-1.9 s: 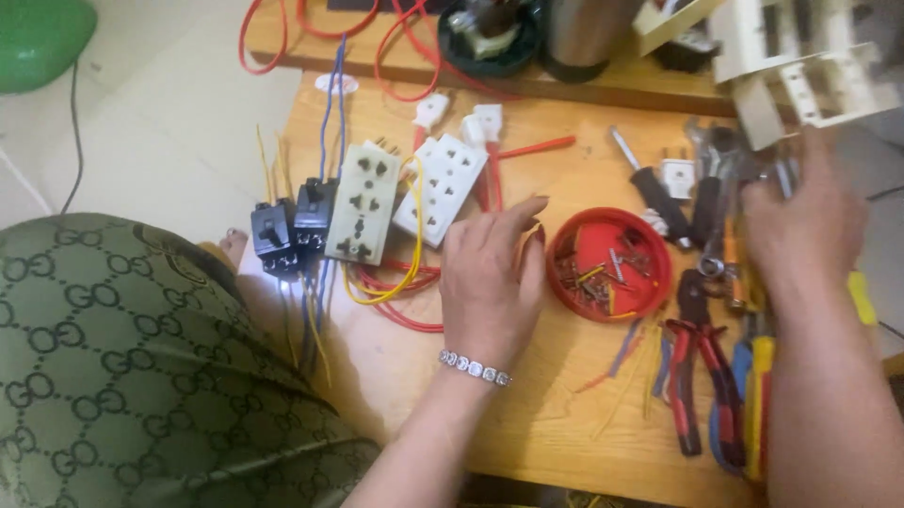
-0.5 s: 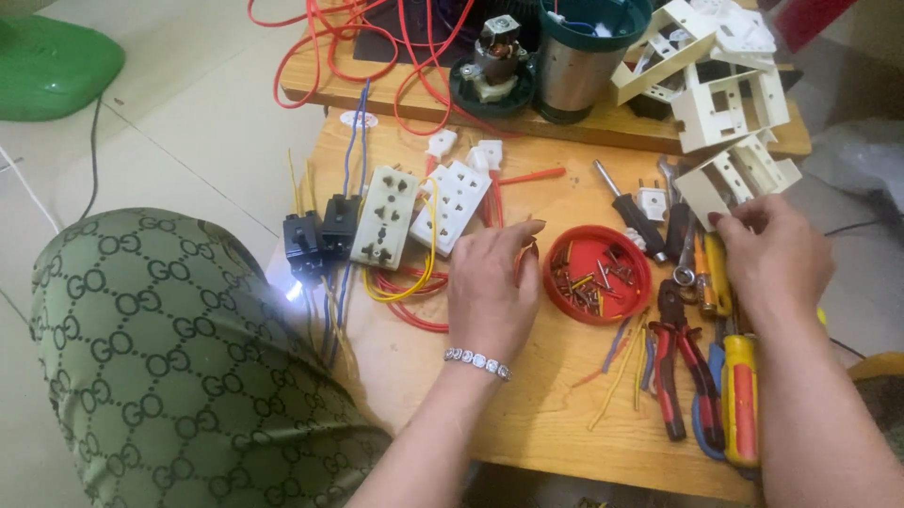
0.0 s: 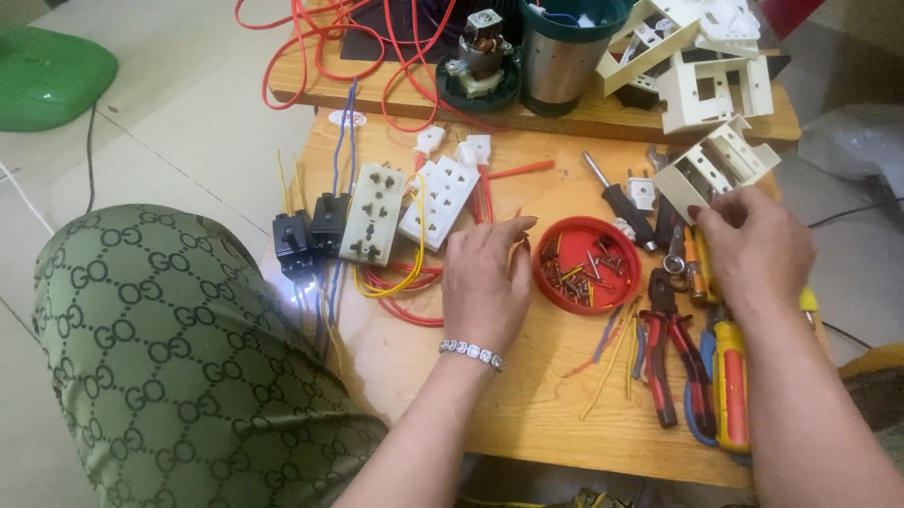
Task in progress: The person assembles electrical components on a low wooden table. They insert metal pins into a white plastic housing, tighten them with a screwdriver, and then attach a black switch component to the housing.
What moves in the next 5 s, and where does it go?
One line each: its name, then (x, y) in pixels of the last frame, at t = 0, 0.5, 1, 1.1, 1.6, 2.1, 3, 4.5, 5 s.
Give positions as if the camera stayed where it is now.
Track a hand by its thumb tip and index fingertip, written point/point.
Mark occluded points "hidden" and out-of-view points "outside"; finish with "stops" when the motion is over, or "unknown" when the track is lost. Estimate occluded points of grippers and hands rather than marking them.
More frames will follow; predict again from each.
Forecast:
white plastic housing box: (716, 169) (690, 183) (584, 222) (544, 229) (513, 275) (581, 332) (552, 315) (572, 310) (567, 310)
small white tissue wad: (624, 229) (624, 229) hidden hidden hidden hidden hidden (616, 321) (600, 300)
left hand: (520, 250)/(528, 221) (522, 259)/(529, 229) (551, 253)/(515, 225) (545, 253)/(495, 214) (454, 259)/(471, 260) (561, 328)/(523, 280) (560, 375)/(516, 280) (552, 366)/(513, 281) (553, 365)/(514, 284)
right hand: (703, 216)/(713, 219) (692, 225)/(697, 225) (595, 292)/(598, 281) (575, 307)/(580, 287) (605, 304)/(602, 293) (652, 226)/(642, 206) (550, 285)/(553, 278) (626, 334)/(630, 330) (607, 310)/(615, 306)

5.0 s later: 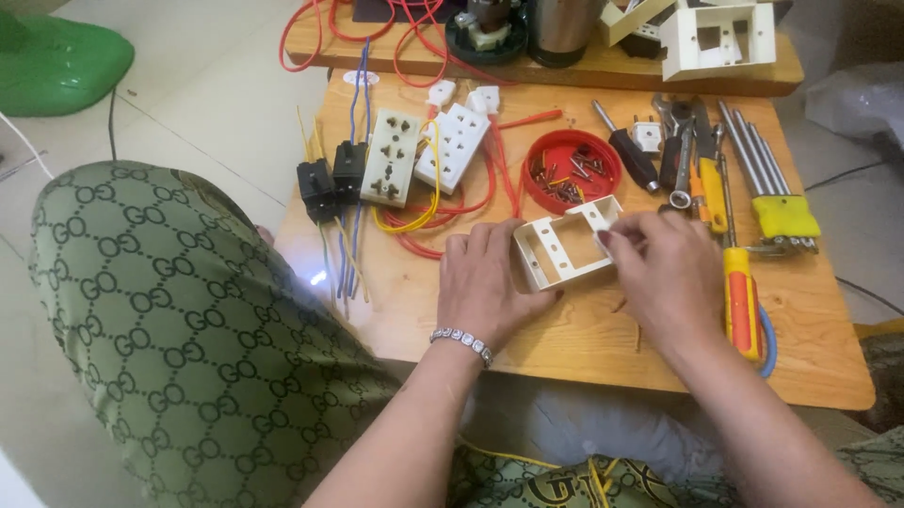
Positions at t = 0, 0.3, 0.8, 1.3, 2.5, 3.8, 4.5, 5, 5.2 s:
white plastic housing box: (569, 243) (560, 247) (563, 248) (573, 242) (577, 242) (573, 224) (587, 233) (582, 236) (577, 236)
small white tissue wad: (603, 240) (580, 208) (587, 207) (607, 232) (603, 252) (629, 212) (635, 199) (607, 202) (571, 215)
left hand: (558, 295)/(518, 224) (558, 294)/(516, 222) (554, 296)/(520, 219) (564, 290)/(524, 217) (558, 289)/(526, 220) (519, 269)/(546, 197) (557, 262)/(543, 194) (568, 273)/(543, 231) (571, 273)/(546, 232)
right hand: (609, 244)/(617, 240) (595, 209)/(601, 206) (603, 205)/(604, 199) (617, 238)/(619, 231) (612, 262)/(611, 265) (645, 226)/(644, 224) (646, 201)/(651, 210) (615, 202)/(624, 208) (585, 226)/(586, 219)

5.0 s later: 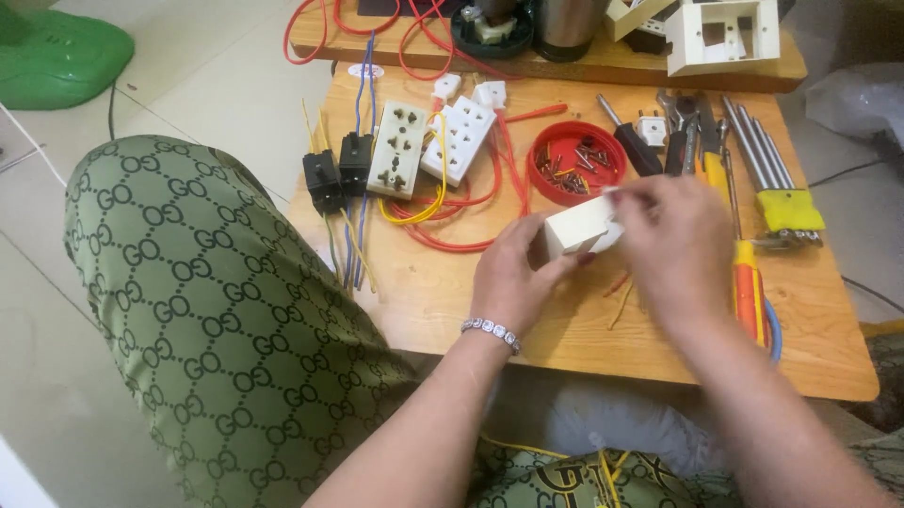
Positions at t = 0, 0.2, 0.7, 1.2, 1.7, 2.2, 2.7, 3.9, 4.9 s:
white plastic housing box: (585, 227) (580, 228) (576, 229) (570, 232) (602, 222) (606, 217) (614, 215) (613, 204) (611, 259)
small white tissue wad: (610, 193) (574, 206) (581, 196) (570, 199) (642, 172) hidden hidden hidden (659, 194)
left hand: (571, 264)/(546, 223) (574, 265)/(549, 225) (574, 264)/(550, 225) (578, 263)/(554, 227) (599, 263)/(565, 201) (615, 233)/(587, 202) (618, 236)/(590, 199) (578, 237)/(565, 185) (599, 241)/(573, 243)
right hand: (619, 193)/(626, 200) (589, 217)/(589, 211) (593, 205)/(598, 199) (580, 211)/(587, 203) (663, 175)/(663, 177) (637, 193)/(645, 192) (654, 181)/(659, 180) (661, 141)/(673, 153) (668, 198)/(667, 187)

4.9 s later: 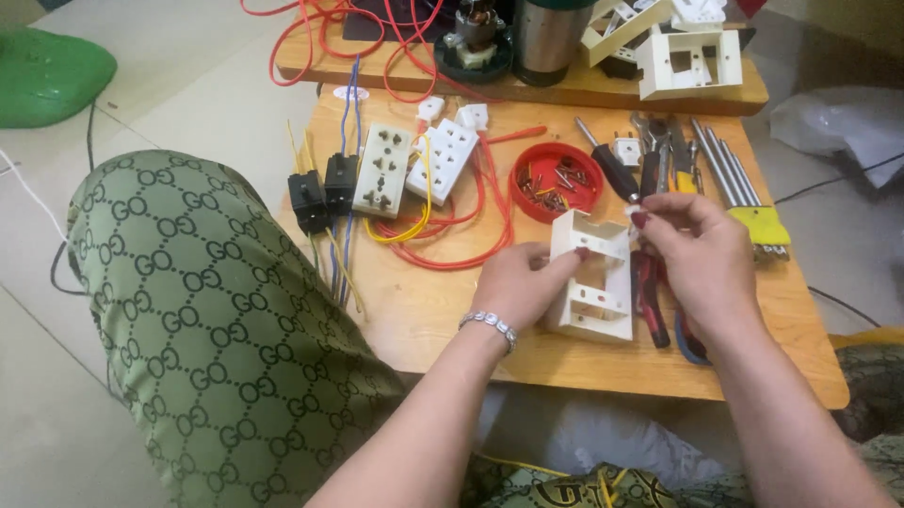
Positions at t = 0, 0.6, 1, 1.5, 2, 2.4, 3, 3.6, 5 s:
white plastic housing box: (592, 277) (581, 257) (600, 282) (570, 271) (556, 268) (562, 263) (549, 212) (525, 217) (575, 222)
small white tissue wad: (634, 216) (627, 247) (613, 254) (595, 262) (578, 271) hidden hidden hidden hidden
left hand: (580, 260)/(556, 262) (537, 229)/(535, 223) (585, 286)/(560, 244) (536, 275)/(533, 221) (495, 241)/(499, 232) (528, 243)/(515, 236) (507, 218)/(499, 184) (484, 210)/(501, 225) (542, 232)/(523, 204)
right hand: (643, 220)/(641, 209) (632, 241)/(624, 245) (624, 215)/(662, 292) (606, 260)/(621, 286) (576, 257)/(598, 278) (592, 263)/(604, 286) (570, 232)/(593, 224) (627, 248)/(627, 247) (596, 232)/(599, 197)

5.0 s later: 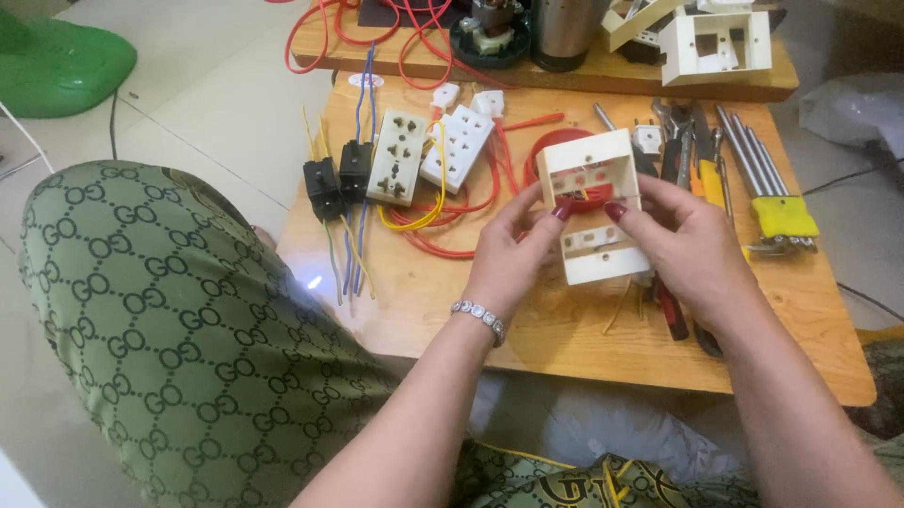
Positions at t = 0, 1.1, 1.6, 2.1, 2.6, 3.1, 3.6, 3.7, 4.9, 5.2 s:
white plastic housing box: (595, 206) (587, 185) (532, 177) (552, 220) (562, 234) (562, 254) (583, 284) (583, 284) (436, 143) (465, 148)
black switch with yellow wires: (322, 188) (322, 188) (322, 188) (322, 188) (322, 188) (293, 182) (550, 174) (572, 182) (607, 257) (598, 253)
left hand: (560, 217)/(540, 188) (553, 207)/(533, 173) (490, 195)/(515, 189) (517, 198)/(531, 223) (343, 182)/(287, 154) (325, 196)/(290, 196) (567, 210)/(531, 153) (585, 222)/(556, 160) (424, 154)/(445, 147) (422, 145)/(458, 139)
right hand: (617, 218)/(621, 181) (633, 208)/(615, 185) (672, 181)/(605, 193) (572, 218)/(569, 205) (578, 240)/(584, 218) (592, 233)/(595, 213) (571, 168)/(568, 168) (584, 177)/(578, 170) (614, 268)/(589, 222) (605, 266)/(588, 219)

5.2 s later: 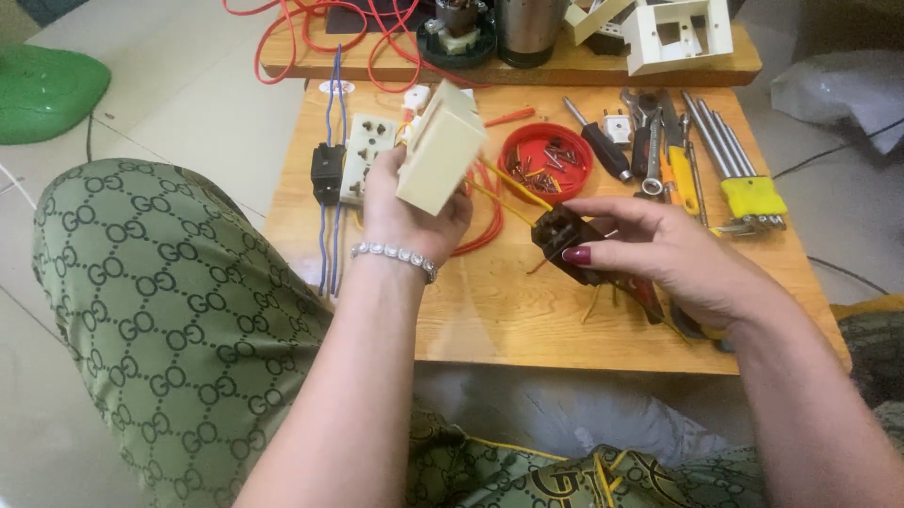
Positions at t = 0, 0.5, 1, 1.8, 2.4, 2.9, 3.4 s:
white plastic housing box: (441, 147) (461, 112) (471, 93) (516, 112) (511, 133) (462, 119) (578, 214)
black switch with yellow wires: (569, 243) (567, 245) (567, 235) (557, 228) (561, 227) (712, 183) (746, 72)
left hand: (399, 146)/(435, 139) (398, 109)/(433, 99) (421, 84)/(393, 33) (468, 122)/(462, 104) (457, 119)/(501, 140) (447, 126)/(403, 99) (564, 200)/(540, 164)
right hand: (583, 257)/(566, 212) (591, 257)/(566, 208) (597, 259)/(573, 198) (579, 239)/(562, 194) (581, 222)/(558, 196) (747, 179)/(704, 132) (779, 102)/(761, 64)

